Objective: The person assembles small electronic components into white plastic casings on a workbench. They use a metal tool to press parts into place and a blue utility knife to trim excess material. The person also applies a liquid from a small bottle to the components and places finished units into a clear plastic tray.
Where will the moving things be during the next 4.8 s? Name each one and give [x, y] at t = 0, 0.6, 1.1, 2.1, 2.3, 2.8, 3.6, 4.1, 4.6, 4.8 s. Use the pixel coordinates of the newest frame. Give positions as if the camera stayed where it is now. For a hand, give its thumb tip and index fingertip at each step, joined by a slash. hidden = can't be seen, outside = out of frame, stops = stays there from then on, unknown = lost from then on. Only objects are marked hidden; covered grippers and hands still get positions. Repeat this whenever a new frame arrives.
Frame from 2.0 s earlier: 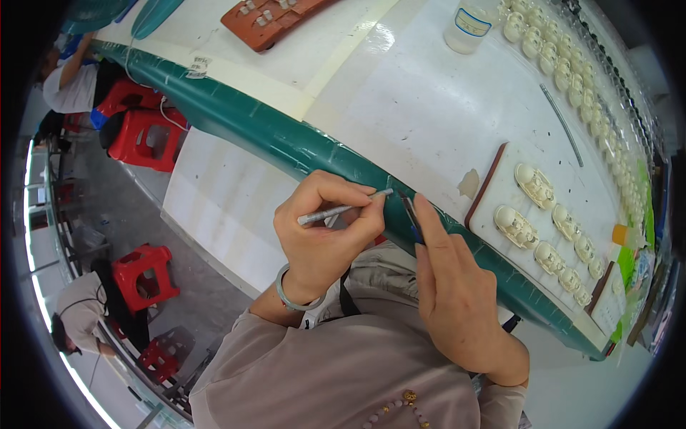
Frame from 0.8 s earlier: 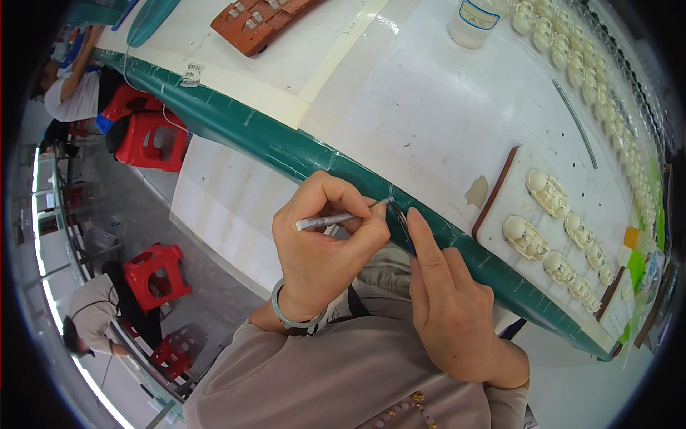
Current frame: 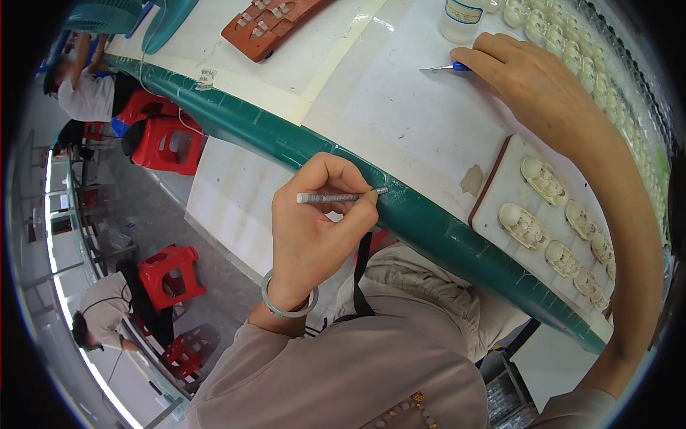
silver ribbed metal rod: [341, 197] [351, 158] [535, 106] [564, 137] [567, 146] [568, 152] [568, 155] [553, 146] [555, 133] [550, 128]
blue utility knife: [463, 66] [429, 34] stops
left hand: [368, 194]/[361, 187] [400, 164]/[388, 113] [543, 143]/[558, 95] [568, 183]/[584, 132] [568, 187]/[589, 142] [566, 182]/[589, 139] [566, 184]/[596, 146] [556, 147]/[568, 100] [563, 168]/[569, 124] [552, 163]/[565, 124]
right hand: [495, 77]/[465, 53] [575, 110]/[564, 69] [600, 181]/[590, 175] [570, 197]/[559, 189] [568, 193]/[556, 188] [575, 193]/[560, 206] [582, 190]/[572, 208] [575, 197]/[571, 214] [575, 192]/[571, 195] [579, 197]/[572, 198]

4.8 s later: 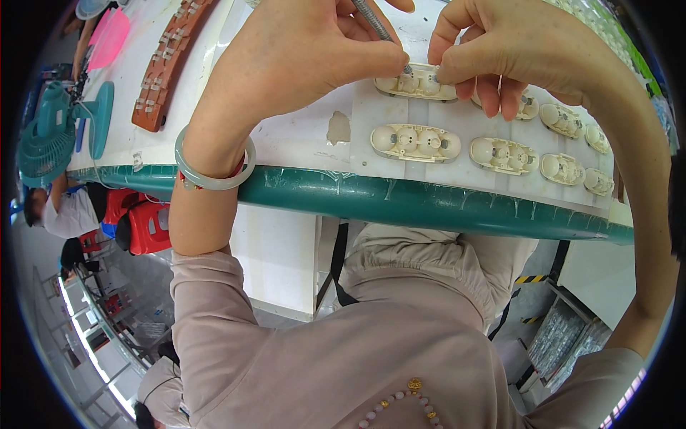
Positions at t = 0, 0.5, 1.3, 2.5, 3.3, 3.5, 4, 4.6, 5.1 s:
silver ribbed metal rod: [377, 26] [392, 28] [379, 31] [332, 5] [606, 142] [607, 149] [607, 144] [619, 163] [618, 161]
left hand: [403, 57]/[397, 11] [418, 55]/[411, 10] [406, 67]/[408, 14] outside [605, 173]/[613, 148] [604, 175]/[615, 155] [601, 169]/[611, 149] [619, 186]/[623, 163] [613, 180]/[621, 166]
right hand: [462, 69]/[467, 78] [453, 58]/[455, 76] [423, 64]/[435, 76] [432, 65]/[462, 79] [625, 209]/[621, 185] [601, 214]/[602, 178] [607, 195]/[598, 162] [610, 190]/[600, 163] [611, 187]/[598, 161]

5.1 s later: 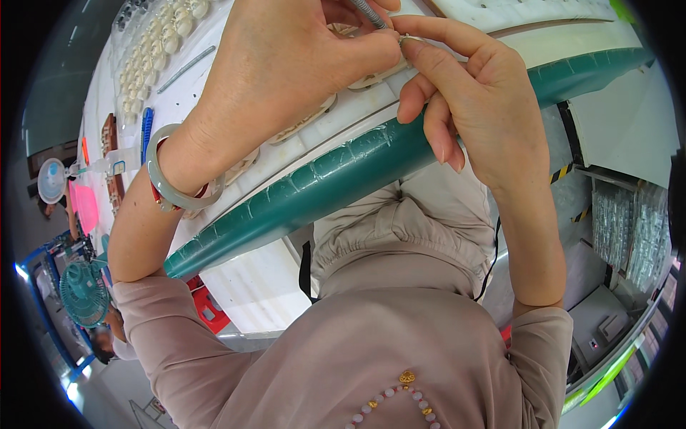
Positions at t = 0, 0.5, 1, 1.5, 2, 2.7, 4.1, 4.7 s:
silver ribbed metal rod: [368, 12] [357, 8] [324, 9] [327, 15] [333, 21] [324, 28] [262, 76] [254, 87]
left hand: [395, 36]/[383, 8] [387, 26]/[367, 2] [360, 48]/[347, 17] [359, 52]/[349, 23] [359, 52]/[352, 29] [351, 58]/[342, 32] [293, 98]/[286, 61] [284, 103]/[271, 79]
right hand: [414, 41]/[390, 32] [411, 44]/[388, 40] [420, 45]/[396, 36] [418, 48]/[390, 40] [396, 61]/[369, 56] [376, 49]/[361, 53] [325, 100]/[311, 92] [311, 98]/[307, 96]

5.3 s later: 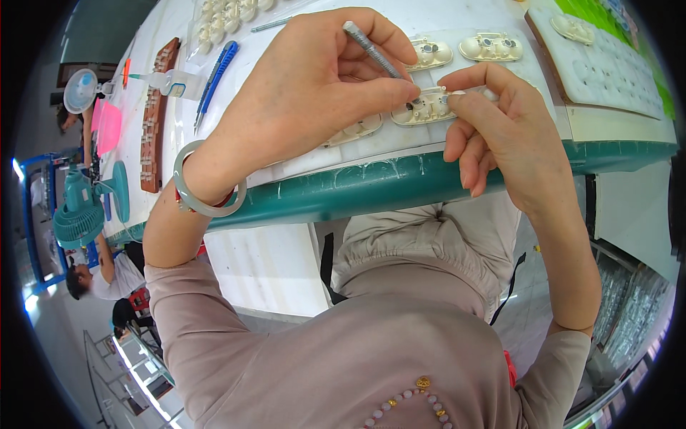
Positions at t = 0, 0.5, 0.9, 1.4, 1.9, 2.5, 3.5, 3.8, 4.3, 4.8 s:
silver ribbed metal rod: [379, 59] [384, 71] [388, 78] [348, 29] [316, 86] [315, 88] [206, 189] [207, 193] [204, 196] [219, 211]
left hand: [406, 93]/[401, 66] [402, 97]/[397, 85] [406, 100]/[401, 88] [377, 58]/[367, 44] [343, 113]/[335, 96] [338, 113]/[330, 97] [227, 190]/[214, 193] [228, 193]/[211, 196] [227, 193]/[210, 197] [228, 199]/[223, 203]
right hand: [458, 91]/[445, 90] [449, 107]/[429, 87] [435, 105]/[416, 106] [429, 99]/[415, 98] [435, 101]/[418, 99] [386, 125]/[371, 103] [290, 231]/[280, 219] [283, 232]/[276, 220] [289, 244]/[277, 231] [232, 82]/[225, 72]

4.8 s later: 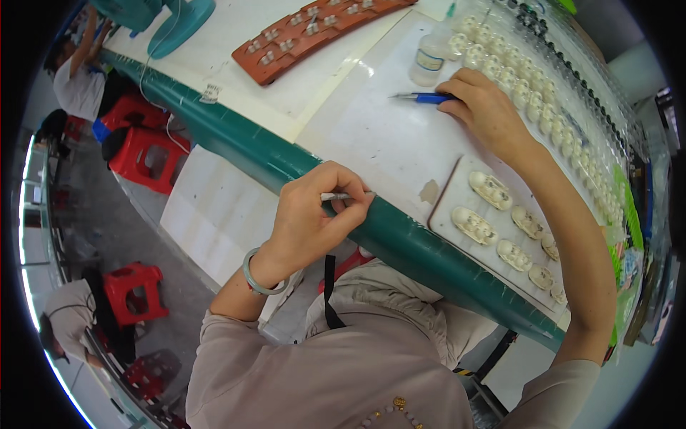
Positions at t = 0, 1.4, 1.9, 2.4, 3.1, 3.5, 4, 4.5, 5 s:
silver ribbed metal rod: [341, 196] [330, 216] [330, 215] stops
blue utility knife: [437, 99] [392, 229] [389, 229] [396, 232] [382, 225] [392, 229] [385, 225] stops
left hand: [364, 198]/[357, 196] [354, 208]/[340, 212] [354, 207]/[340, 211] [353, 204]/[338, 209] [351, 204]/[336, 208] [352, 204]/[338, 200] stops
right hand: [445, 108]/[445, 91] [384, 246]/[407, 254] [384, 248]/[402, 252] [387, 249]/[408, 255] [377, 244]/[398, 249] [373, 248]/[410, 259] [369, 243]/[402, 254] stops

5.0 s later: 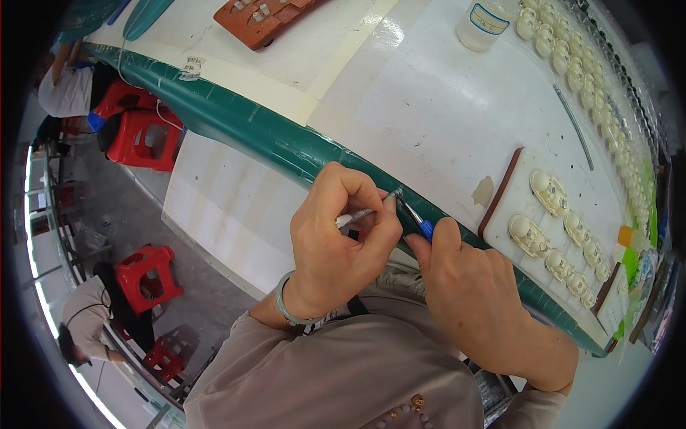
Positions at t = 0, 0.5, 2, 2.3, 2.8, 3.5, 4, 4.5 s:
silver ribbed metal rod: [366, 212] [360, 206] [522, 309] [587, 233] [583, 236] [583, 243] [585, 247] [585, 251]
blue utility knife: [428, 230] [425, 238] [495, 93] stops
left hand: [388, 197]/[371, 201] [382, 195]/[364, 195] [519, 319]/[536, 307] [571, 257]/[574, 249] [569, 256]/[578, 246] [576, 260]/[580, 244] [578, 265]/[583, 250] [575, 265]/[584, 255]
right hand: [412, 251]/[443, 259] [412, 264]/[443, 271] [523, 326]/[541, 309] [569, 291]/[578, 270] [573, 277]/[566, 261] [584, 282]/[572, 272] [585, 285]/[572, 278] [581, 283]/[570, 280]

